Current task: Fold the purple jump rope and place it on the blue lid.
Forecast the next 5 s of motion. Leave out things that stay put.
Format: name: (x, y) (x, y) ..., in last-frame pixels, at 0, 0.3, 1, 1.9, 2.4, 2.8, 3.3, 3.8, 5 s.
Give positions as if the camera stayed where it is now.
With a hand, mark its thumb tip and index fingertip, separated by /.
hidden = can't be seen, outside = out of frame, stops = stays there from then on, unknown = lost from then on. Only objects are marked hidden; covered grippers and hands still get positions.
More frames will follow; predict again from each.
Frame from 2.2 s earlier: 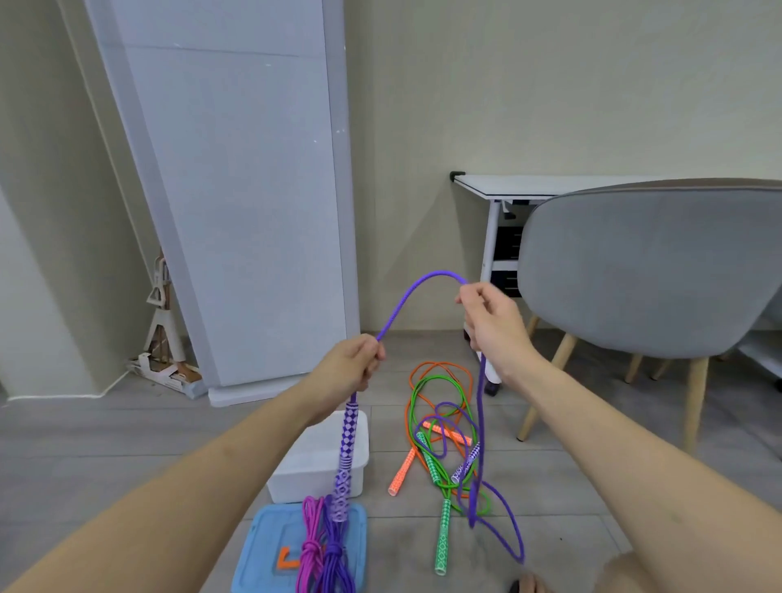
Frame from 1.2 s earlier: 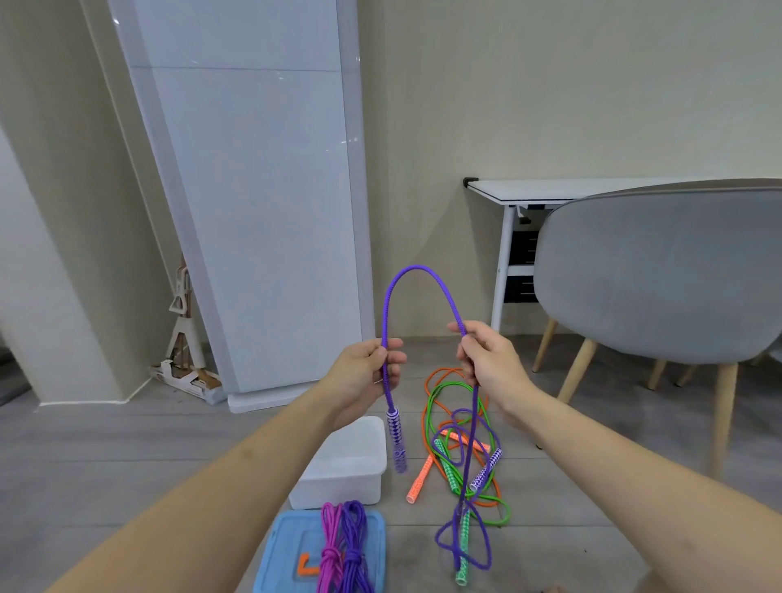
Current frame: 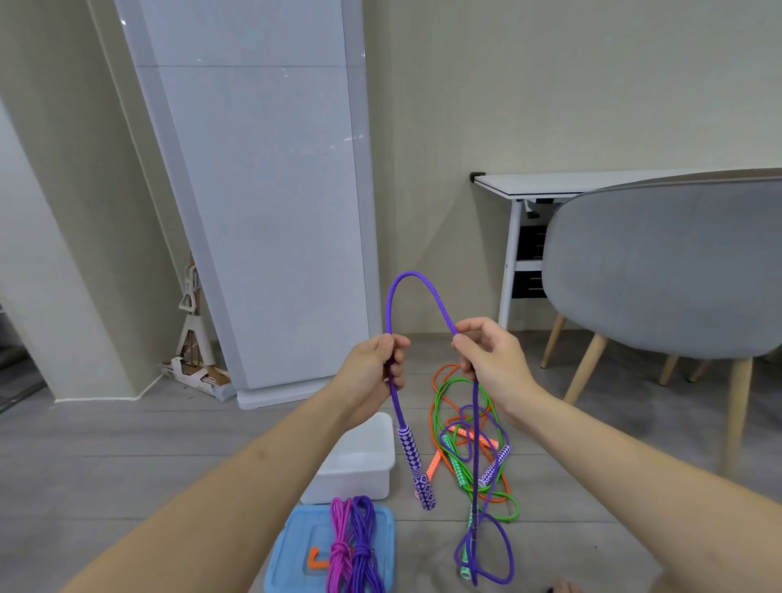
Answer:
purple jump rope with patterned handles: (452, 329) (431, 346) (408, 386) (407, 389) (406, 378) (408, 399) (416, 401) (408, 397) (362, 391)
left hand: (391, 339)/(410, 348) (395, 340)/(419, 343) (412, 337)/(429, 341) (398, 328)/(416, 338) (343, 311)/(353, 317) (360, 329)/(374, 336) (402, 348)/(416, 362) (403, 350)/(418, 364) (350, 318)/(358, 333)
right hand: (458, 340)/(455, 332) (437, 354)/(424, 332) (423, 355)/(420, 349) (418, 361)/(420, 363) (467, 390)/(469, 402) (467, 363)/(466, 366) (428, 366)/(423, 366) (460, 356)/(459, 360) (494, 341)/(494, 354)

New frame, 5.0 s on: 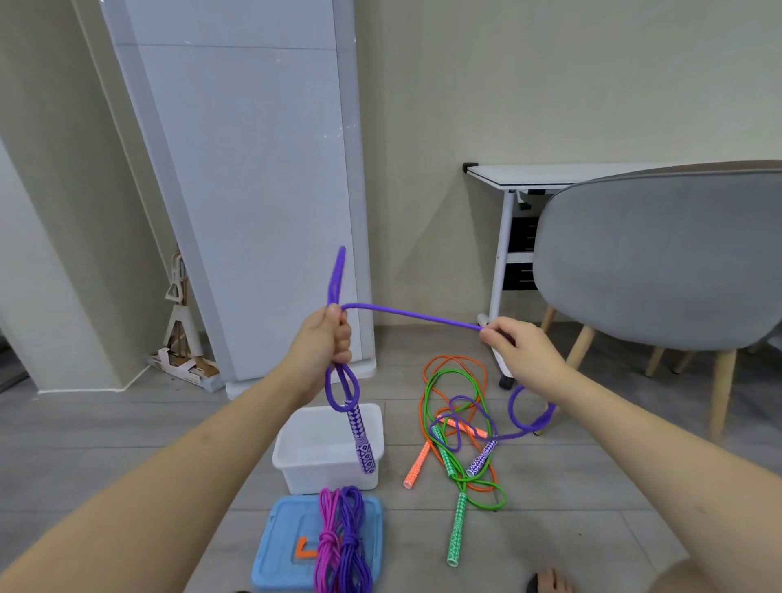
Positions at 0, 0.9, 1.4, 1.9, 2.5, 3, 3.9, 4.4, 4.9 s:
purple jump rope with patterned handles: (348, 381) (388, 394) (392, 395) (392, 395) (354, 347) (338, 339) (408, 339) (417, 325) (423, 356)
left hand: (336, 307)/(344, 323) (391, 332)/(405, 342) (396, 331)/(411, 334) (401, 332)/(414, 339) (324, 297)/(336, 308) (289, 278)/(302, 288) (435, 349)/(434, 344) (414, 331)/(419, 336) (421, 330)/(426, 337)
right hand: (482, 332)/(482, 344) (420, 346)/(413, 338) (419, 339)/(416, 333) (409, 345)/(397, 333) (422, 385)/(422, 386) (459, 420)/(456, 399) (446, 334)/(435, 339) (447, 347)/(441, 357) (443, 346)/(447, 351)

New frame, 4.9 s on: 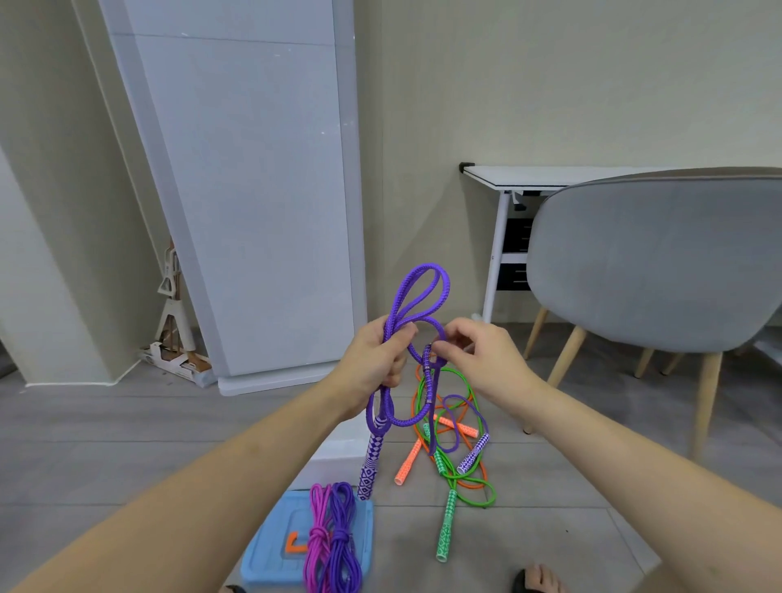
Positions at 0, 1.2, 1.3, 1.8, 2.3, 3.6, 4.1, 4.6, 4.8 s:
purple jump rope with patterned handles: (415, 352) (432, 361) (435, 358) (422, 362) (406, 366) (396, 398) (400, 393) (388, 386) (385, 385)
left hand: (414, 327)/(419, 333) (466, 373)/(454, 372) (465, 369)/(449, 373) (426, 334)/(415, 349) (431, 392)/(430, 381) (398, 384)/(395, 398) (389, 387)/(388, 400) (374, 390)/(372, 401) (376, 378)/(373, 387)
right hand: (435, 343)/(440, 348) (457, 312)/(465, 308) (447, 314)/(452, 314) (437, 359)/(440, 338) (449, 336)/(445, 339) (449, 386)/(446, 357) (435, 377)/(441, 391) (531, 285)/(510, 284) (508, 352)/(502, 345)

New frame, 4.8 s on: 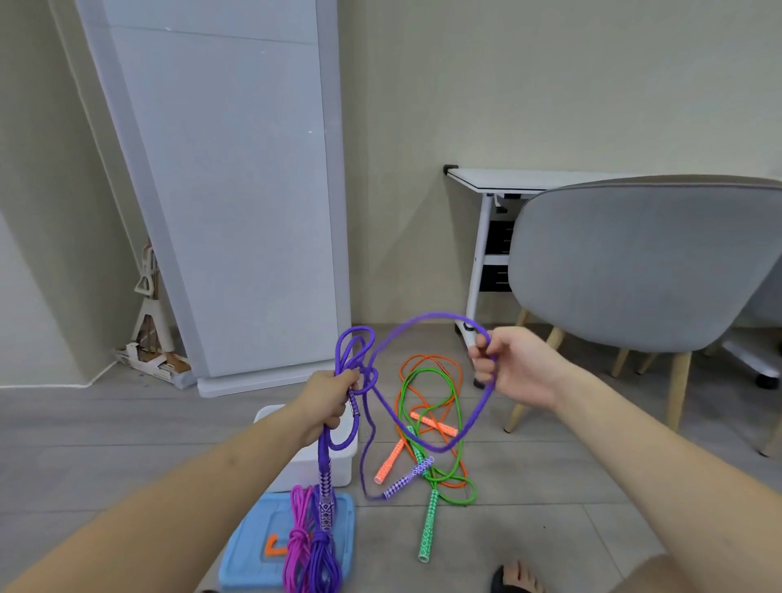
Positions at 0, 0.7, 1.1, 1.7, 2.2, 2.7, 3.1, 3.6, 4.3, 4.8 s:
purple jump rope with patterned handles: (364, 385) (357, 393) (361, 395) (366, 394) (391, 409) (390, 416) (394, 416) (386, 411) (390, 443) (400, 475)
left hand: (355, 378)/(352, 387) (353, 366)/(352, 376) (354, 371)/(351, 381) (361, 364)/(364, 377) (391, 384)/(386, 395) (391, 354)/(397, 369) (398, 355)/(403, 373) (382, 375)/(386, 389) (381, 431)/(380, 441) (386, 475)/(385, 483)
right hand: (484, 352)/(478, 345) (418, 404)/(400, 398) (410, 364)/(400, 352) (424, 331)/(397, 351) (412, 330)/(386, 328) (433, 454)/(418, 465) (391, 360)/(405, 365) (438, 348)/(437, 348) (424, 294)/(399, 302) (473, 233)/(472, 224)

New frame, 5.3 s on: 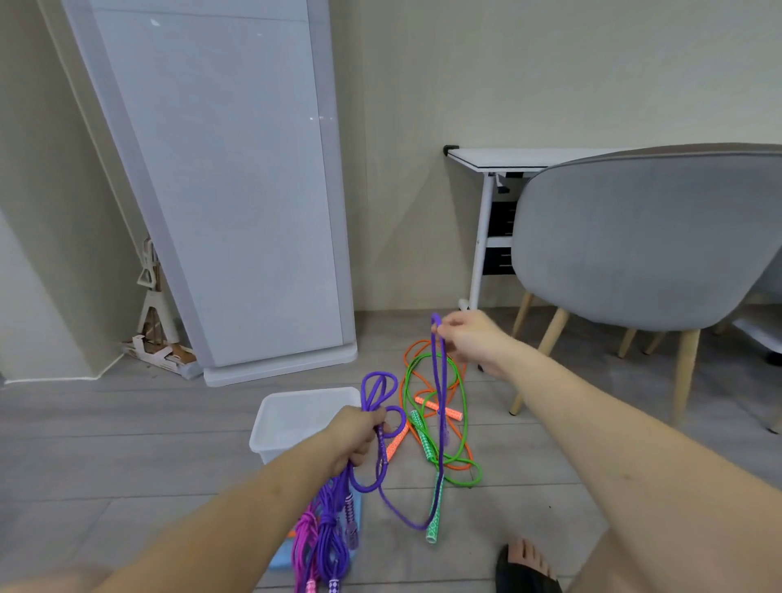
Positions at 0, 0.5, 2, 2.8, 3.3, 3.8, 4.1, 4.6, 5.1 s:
purple jump rope with patterned handles: (381, 440) (358, 413) (328, 316) (337, 339) (368, 355) (373, 354) (387, 344) (317, 347) (332, 330)
left hand: (381, 411)/(385, 431) (393, 349)/(398, 364) (302, 266)/(314, 271) (343, 286)/(353, 302) (382, 313)/(403, 328) (383, 308)/(400, 322) (392, 347)/(384, 364) (316, 352)/(308, 371) (345, 328)/(337, 347)
right hand: (440, 327)/(434, 336) (419, 362)/(407, 357) (411, 342)/(404, 362) (417, 327)/(414, 335) (393, 318)/(388, 327) (393, 324)/(391, 328) (399, 352)/(411, 347) (453, 321)/(465, 335) (429, 321)/(405, 310)

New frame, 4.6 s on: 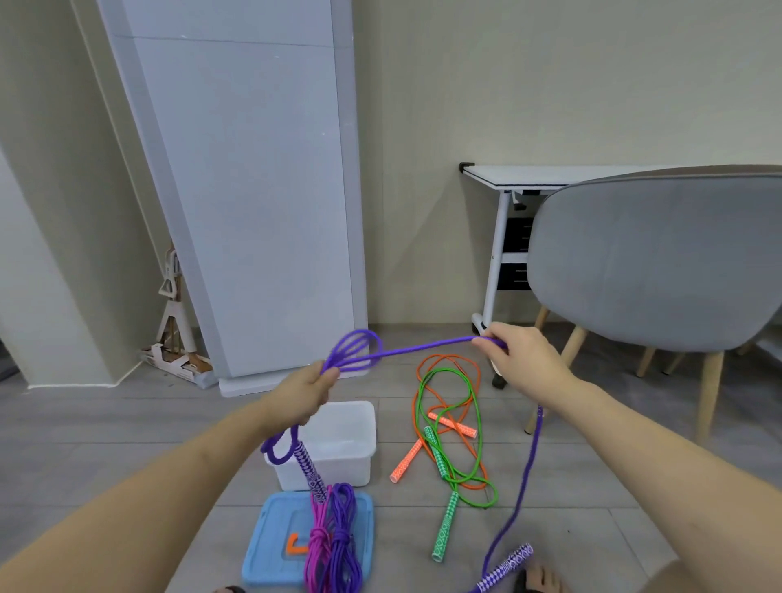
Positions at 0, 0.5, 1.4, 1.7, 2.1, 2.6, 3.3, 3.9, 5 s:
purple jump rope with patterned handles: (340, 362) (355, 345) (379, 375) (347, 333) (308, 340) (349, 353) (384, 358) (330, 348) (373, 352)
left hand: (338, 367)/(330, 386) (368, 343)/(360, 362) (380, 322)/(390, 340) (330, 296)/(343, 305) (287, 271)/(300, 286) (359, 302)/(364, 319) (405, 351)/(397, 369) (345, 342)/(327, 358) (377, 311)/(378, 325)
right hand: (475, 339)/(487, 353) (450, 338)/(427, 326) (394, 349)/(388, 341) (405, 373)/(397, 365) (449, 394)/(439, 391) (405, 366)/(396, 363) (398, 370)/(414, 357) (459, 319)/(486, 336) (411, 321)/(410, 306)

